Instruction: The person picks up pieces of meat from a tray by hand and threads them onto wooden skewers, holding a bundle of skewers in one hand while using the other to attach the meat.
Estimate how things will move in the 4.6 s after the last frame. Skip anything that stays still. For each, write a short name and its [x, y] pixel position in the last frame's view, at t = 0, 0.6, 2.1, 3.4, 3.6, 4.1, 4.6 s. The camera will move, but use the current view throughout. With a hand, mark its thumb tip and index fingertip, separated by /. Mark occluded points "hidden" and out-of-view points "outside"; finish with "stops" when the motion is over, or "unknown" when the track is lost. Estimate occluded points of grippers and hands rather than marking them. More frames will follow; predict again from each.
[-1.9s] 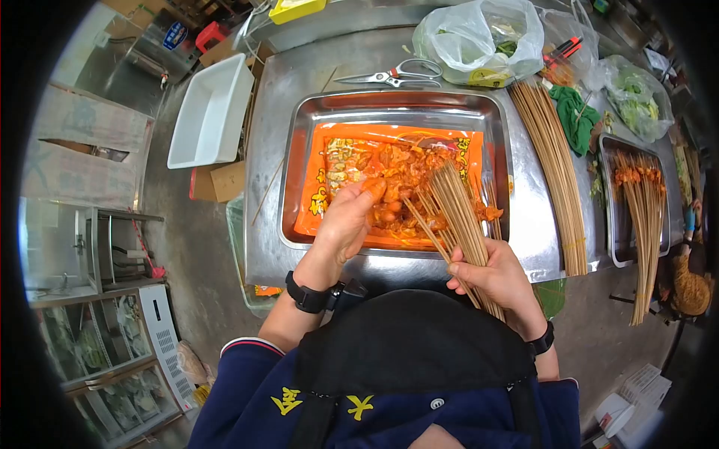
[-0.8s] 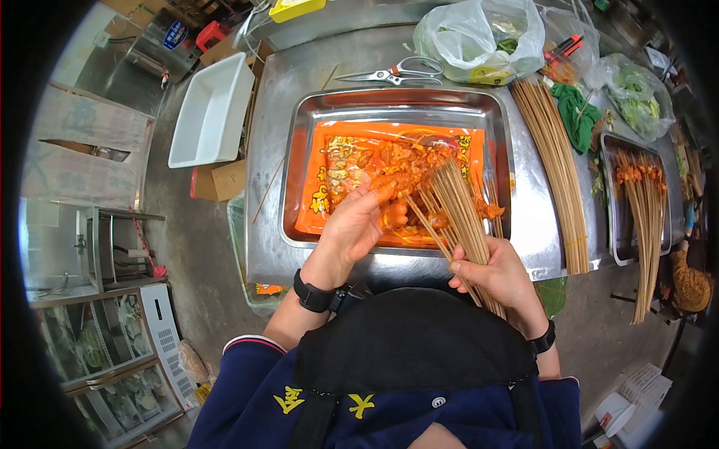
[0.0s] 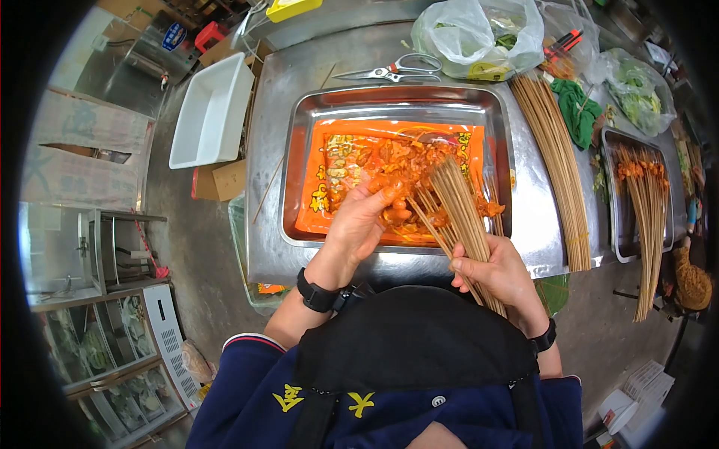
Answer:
piece of marinated meat: [399, 189] [398, 186] [445, 212] hidden hidden hidden hidden
left hand: [392, 184]/[402, 177] [389, 179]/[398, 173] [434, 211]/[442, 213] [414, 196]/[424, 197] [414, 194]/[425, 195] [417, 192]/[426, 194] [424, 197]/[431, 198]
right hand: [455, 262]/[455, 257] [454, 262]/[456, 255] [462, 256]/[463, 249] [459, 249]/[457, 245] stops

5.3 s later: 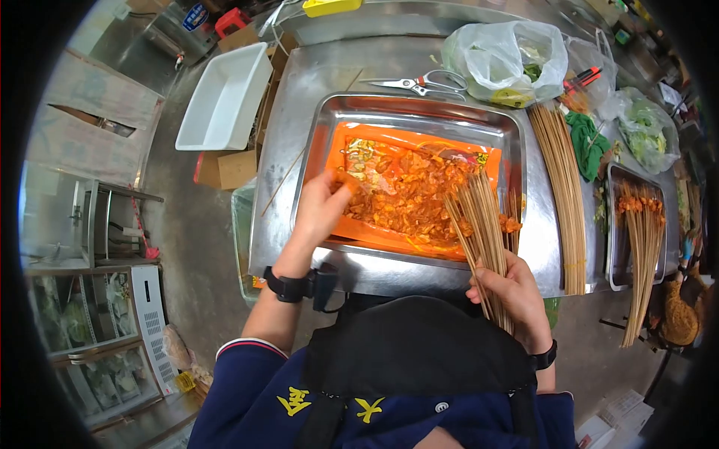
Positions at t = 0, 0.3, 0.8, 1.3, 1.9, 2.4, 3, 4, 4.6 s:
bundle of wooden skewers: [488, 245] [487, 245] [481, 238] [472, 236] [483, 239] [491, 242] [484, 239] [475, 240] [477, 239]
piece of marinated meat: hidden hidden hidden hidden [400, 202] [393, 188] [378, 186] [409, 190] [417, 193]
left hand: [359, 186]/[360, 182] [363, 216]/[358, 204] [385, 208]/[384, 204] [396, 215]/[401, 200] [406, 230]/[407, 212] [398, 201]/[402, 191] [382, 198]/[388, 189] [406, 188]/[416, 183] [409, 192]/[418, 184]
right hand: [480, 269]/[477, 265] [479, 269]/[477, 265] [468, 261]/[469, 259] [458, 261]/[460, 259] [472, 265]/[472, 262] [478, 266]/[478, 263] [474, 266]/[474, 263] [466, 270]/[464, 268] [467, 270]/[466, 268]

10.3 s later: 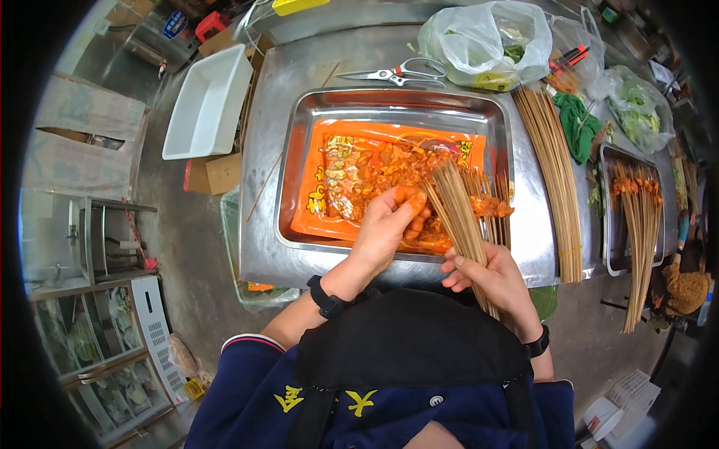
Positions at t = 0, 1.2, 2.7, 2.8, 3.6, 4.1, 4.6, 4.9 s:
piece of marinated meat: hidden hidden [394, 193] [398, 194] [436, 226] [438, 217] hidden hidden
left hand: [421, 198]/[423, 196] [406, 198]/[405, 199] [392, 189]/[399, 179] [396, 194]/[401, 182] [429, 220]/[429, 195] [429, 208]/[422, 187] [426, 206]/[431, 199] [422, 203]/[430, 201]
right hand: [457, 258]/[448, 256] [460, 267]/[460, 262] [453, 275]/[454, 268] [453, 274]/[454, 268] [457, 269]/[457, 265] [464, 267]/[454, 261] [453, 269]/[444, 261] [456, 266]/[448, 258]

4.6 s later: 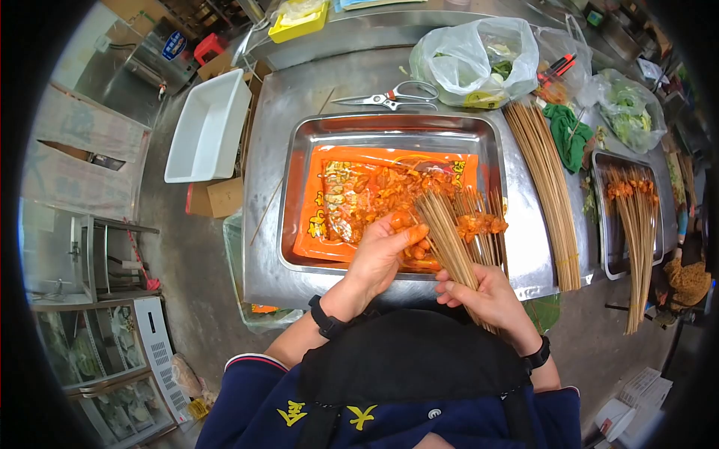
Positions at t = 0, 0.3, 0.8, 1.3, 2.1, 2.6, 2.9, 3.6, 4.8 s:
bundle of wooden skewers: [455, 256] [461, 254] [466, 252] [467, 253] [476, 252] [483, 251] [482, 252] [477, 251] [469, 256]
left hand: [420, 227]/[425, 220] [417, 224]/[424, 222] [417, 227]/[421, 222] [411, 226]/[420, 225] [388, 214]/[393, 212] [402, 230]/[401, 219] [406, 236]/[403, 225] [400, 230]/[402, 227] [387, 208]/[398, 196]
right hand: [449, 285]/[441, 278] [452, 283]/[444, 275] [453, 283]/[453, 276] [455, 276]/[452, 273] [462, 281]/[460, 274] [471, 275]/[469, 269] [468, 278]/[467, 271] [465, 279]/[463, 272] [457, 285]/[456, 278]

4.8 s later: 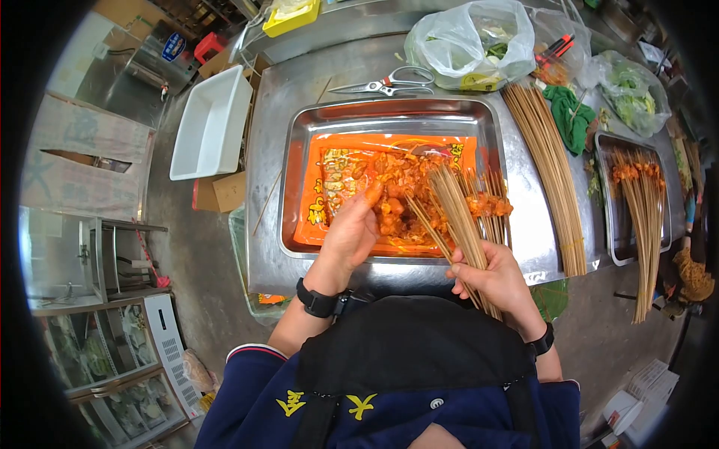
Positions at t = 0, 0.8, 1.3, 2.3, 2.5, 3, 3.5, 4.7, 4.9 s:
piece of marinated meat: [383, 192] [381, 195] [392, 196] [393, 196] [390, 195] [392, 197] [405, 201] [446, 227] [445, 227]
left hand: [381, 191]/[392, 179] [381, 192]/[393, 188] [387, 192]/[398, 187] [387, 189]/[397, 181] [385, 188]/[395, 178] [387, 190]/[398, 179] [397, 194]/[406, 184] [396, 218]/[396, 210] [398, 216]/[397, 208]

